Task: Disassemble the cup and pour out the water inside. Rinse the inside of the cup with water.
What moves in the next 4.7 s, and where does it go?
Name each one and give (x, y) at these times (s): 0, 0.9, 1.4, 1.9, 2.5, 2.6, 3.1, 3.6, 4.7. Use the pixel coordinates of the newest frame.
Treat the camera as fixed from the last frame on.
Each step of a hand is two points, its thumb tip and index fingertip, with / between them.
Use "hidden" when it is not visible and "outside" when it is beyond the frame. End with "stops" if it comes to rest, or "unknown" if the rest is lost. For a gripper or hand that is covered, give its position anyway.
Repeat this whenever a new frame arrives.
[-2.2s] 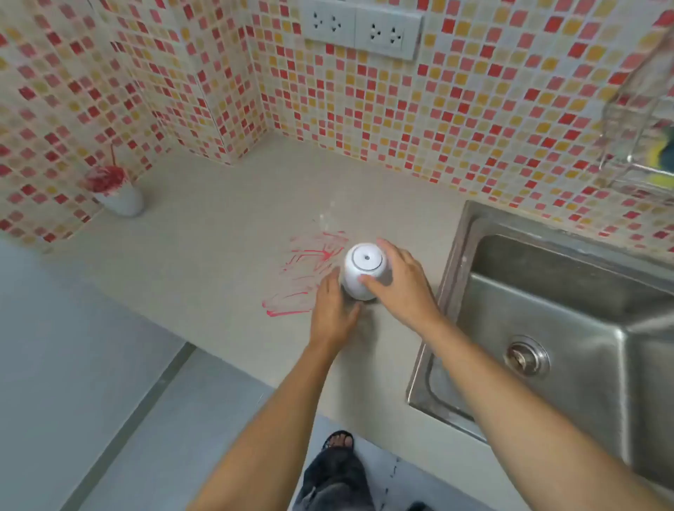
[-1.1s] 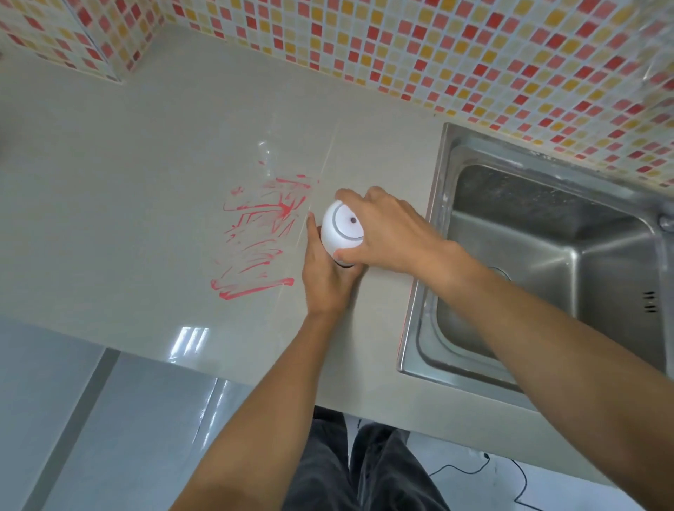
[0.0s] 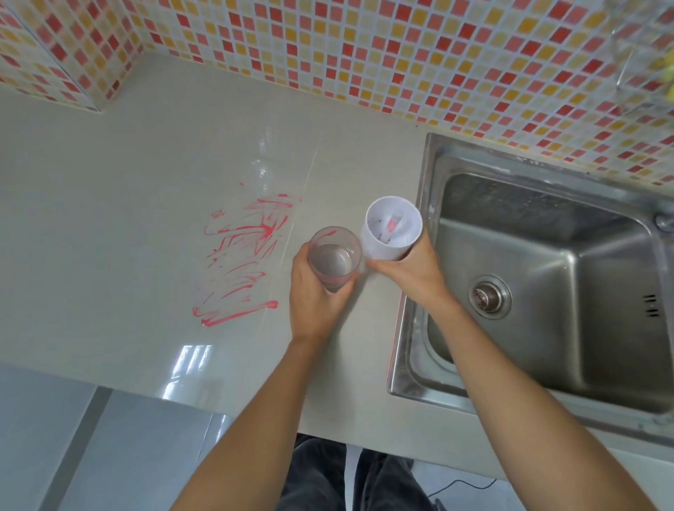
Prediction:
white cylindrical cup lid: (391, 230) (376, 229) stops
clear plastic cup: (335, 256) (502, 333) (526, 338) (516, 318) (654, 260) outside outside outside outside
left hand: (365, 269)/(322, 240) (499, 361)/(488, 306) (521, 355)/(516, 317) (508, 337)/(516, 299) (644, 286)/(637, 239) outside outside outside outside
right hand: (367, 265)/(393, 221) (544, 369)/(556, 345) (570, 379)/(584, 356) (571, 379)/(587, 355) outside outside (664, 257)/(659, 228) (667, 252)/(659, 228) outside

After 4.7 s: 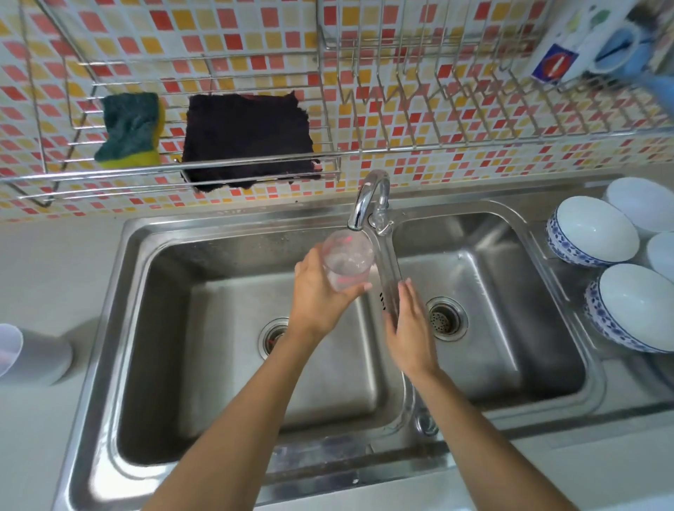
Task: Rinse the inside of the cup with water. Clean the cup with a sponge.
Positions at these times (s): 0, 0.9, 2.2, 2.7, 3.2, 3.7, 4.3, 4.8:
clear plastic cup: (348, 260) (313, 326) (216, 337) (94, 300) (110, 292) (179, 285) (208, 281) (201, 290)
yellow and green sponge: (131, 130) (131, 130) (131, 130) (118, 120) (111, 82) (235, 281) (251, 312) (249, 317)
left hand: (370, 284)/(337, 246) (314, 349)/(299, 306) (229, 365)/(182, 328) (108, 331)/(51, 282) (113, 321)/(78, 264) (179, 318)/(153, 248) (204, 314)/(189, 246) (196, 321)/(187, 252)
right hand: (388, 311)/(403, 283) (396, 329)/(392, 298) (296, 340)/(305, 307) (66, 119)/(61, 83) (69, 79)/(50, 13) (187, 320)/(191, 280) (217, 321)/(209, 315) (207, 333)/(203, 318)

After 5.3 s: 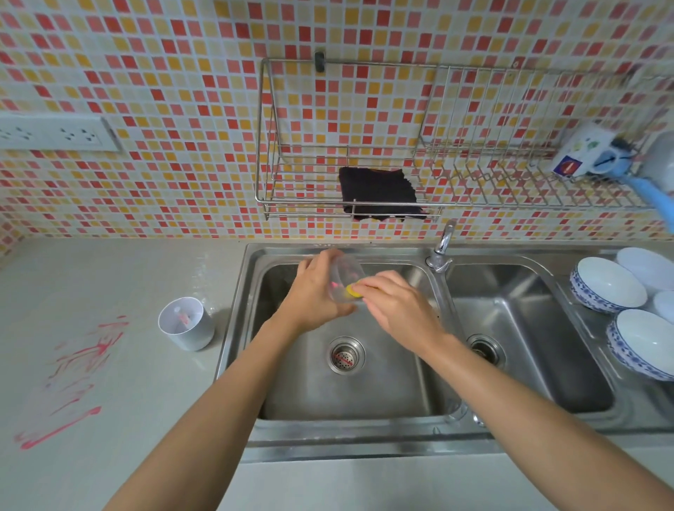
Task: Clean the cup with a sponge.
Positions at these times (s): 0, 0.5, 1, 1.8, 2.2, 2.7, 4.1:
yellow and green sponge: (355, 291) (355, 282) (350, 281) (354, 299) (358, 300) (352, 313) (357, 307)
left hand: (354, 306)/(340, 255) (351, 307)/(349, 256) (345, 307)/(348, 254) (348, 313)/(353, 262) (350, 303)/(338, 253) (343, 311)/(350, 262) (342, 312)/(345, 261)
right hand: (369, 298)/(356, 286) (373, 296)/(357, 287) (371, 298)/(356, 288) (367, 310)/(352, 301) (365, 295)/(347, 288) (355, 303)/(341, 303) (358, 302)/(346, 299)

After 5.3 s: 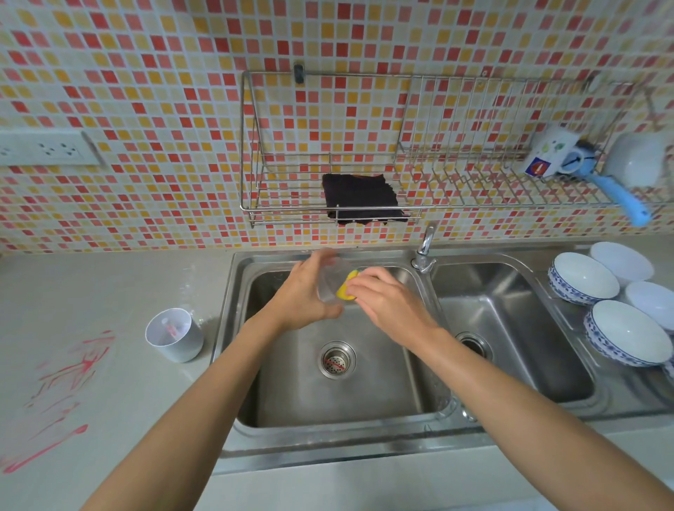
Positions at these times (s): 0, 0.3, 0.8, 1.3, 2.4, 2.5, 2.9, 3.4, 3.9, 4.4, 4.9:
clear plastic cup: (335, 283) (326, 272) (330, 285) (329, 283) (336, 285) (338, 288) (339, 283) (340, 287) (324, 289) (306, 279) (268, 272)
yellow and green sponge: (349, 286) (349, 297) (339, 280) (344, 284) (354, 312) (344, 291) (360, 309) (353, 291) (334, 285) (319, 282) (297, 182)
left hand: (345, 312)/(337, 254) (337, 300)/(325, 252) (332, 312)/(333, 261) (336, 310)/(338, 260) (333, 313)/(340, 264) (338, 314)/(345, 263) (340, 311)/(348, 259) (348, 323)/(342, 264) (329, 316)/(332, 263) (308, 306)/(311, 255) (274, 296)/(270, 247)
right hand: (358, 301)/(347, 294) (344, 293)/(331, 280) (360, 296)/(341, 284) (362, 301)/(346, 290) (352, 308)/(336, 298) (364, 302)/(344, 292) (362, 313)/(342, 299) (367, 305)/(352, 296) (358, 306)/(336, 292) (337, 297)/(313, 287) (291, 175)/(292, 167)

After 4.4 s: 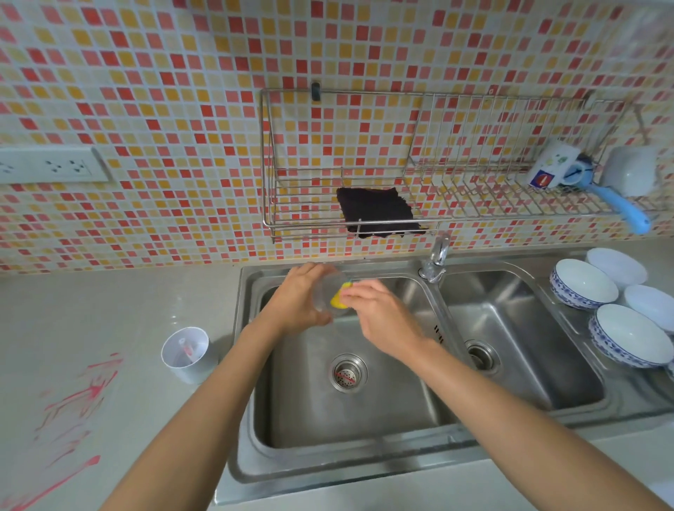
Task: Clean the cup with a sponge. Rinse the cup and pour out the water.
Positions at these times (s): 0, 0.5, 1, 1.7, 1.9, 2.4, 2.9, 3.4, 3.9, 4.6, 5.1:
clear plastic cup: (331, 294) (291, 288) (301, 294) (433, 287) (435, 288) (422, 289) (408, 299) (413, 308) (420, 306) (426, 301) (383, 349)
yellow and green sponge: (341, 296) (318, 198) (313, 209) (320, 213) stops
left hand: (334, 321)/(334, 269) (299, 312)/(292, 263) (311, 319)/(299, 270) (449, 308)/(427, 276) (459, 306)/(428, 277) (439, 303)/(413, 275) (426, 306)/(400, 283) (432, 316)/(404, 296) (438, 318)/(412, 293) (446, 314)/(419, 287) (396, 367)/(377, 334)
right hand: (362, 311)/(339, 302) (314, 190)/(313, 182) (310, 199)/(313, 192) (450, 286)/(456, 274) (437, 283)/(432, 269) (424, 292)/(417, 279) (424, 293)/(416, 280) (425, 294)/(415, 282) (445, 267)/(438, 273) (448, 317)/(447, 308) (425, 382)/(423, 362)

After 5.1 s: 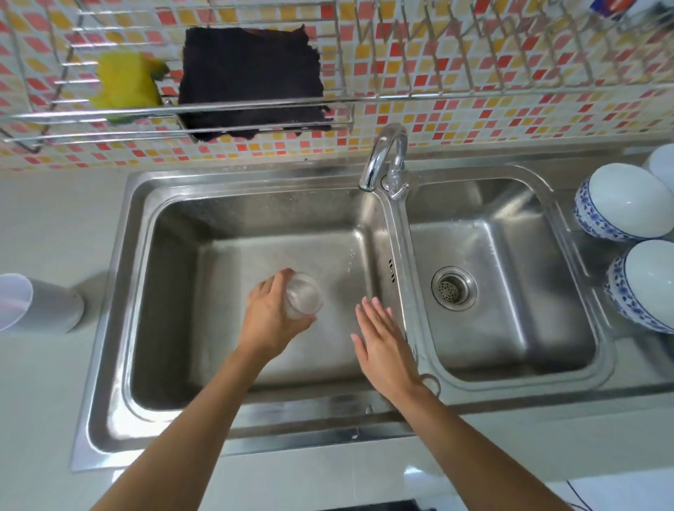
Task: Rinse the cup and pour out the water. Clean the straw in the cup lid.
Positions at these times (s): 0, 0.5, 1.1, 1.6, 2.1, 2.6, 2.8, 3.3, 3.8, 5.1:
white cylindrical cup lid: (34, 306) (34, 306) (34, 306) (34, 306) (34, 306) (16, 308) (22, 308) (15, 310) (8, 311) (8, 311)
clear plastic cup: (301, 295) (298, 326) (270, 338) (58, 371) outside stops
yellow and green sponge: (127, 83) (127, 83) (127, 83) (127, 83) (127, 83) (127, 83) (127, 83) (127, 83) (127, 83) (208, 231)
small translucent straw: hidden (11, 304) (11, 304) (11, 304) (11, 304) (11, 304) (10, 304) (28, 300) outside (202, 231)
left hand: (315, 319)/(295, 276) (259, 347)/(280, 306) (244, 351)/(260, 305) (96, 383)/(28, 350) outside outside outside outside outside (170, 237)/(180, 244)
right hand: (357, 333)/(361, 307) (355, 339)/(364, 312) (354, 340)/(364, 311) (220, 349)/(241, 314) (2, 340)/(29, 275) outside outside outside/(8, 288) (33, 276)/(26, 229) (203, 236)/(191, 211)

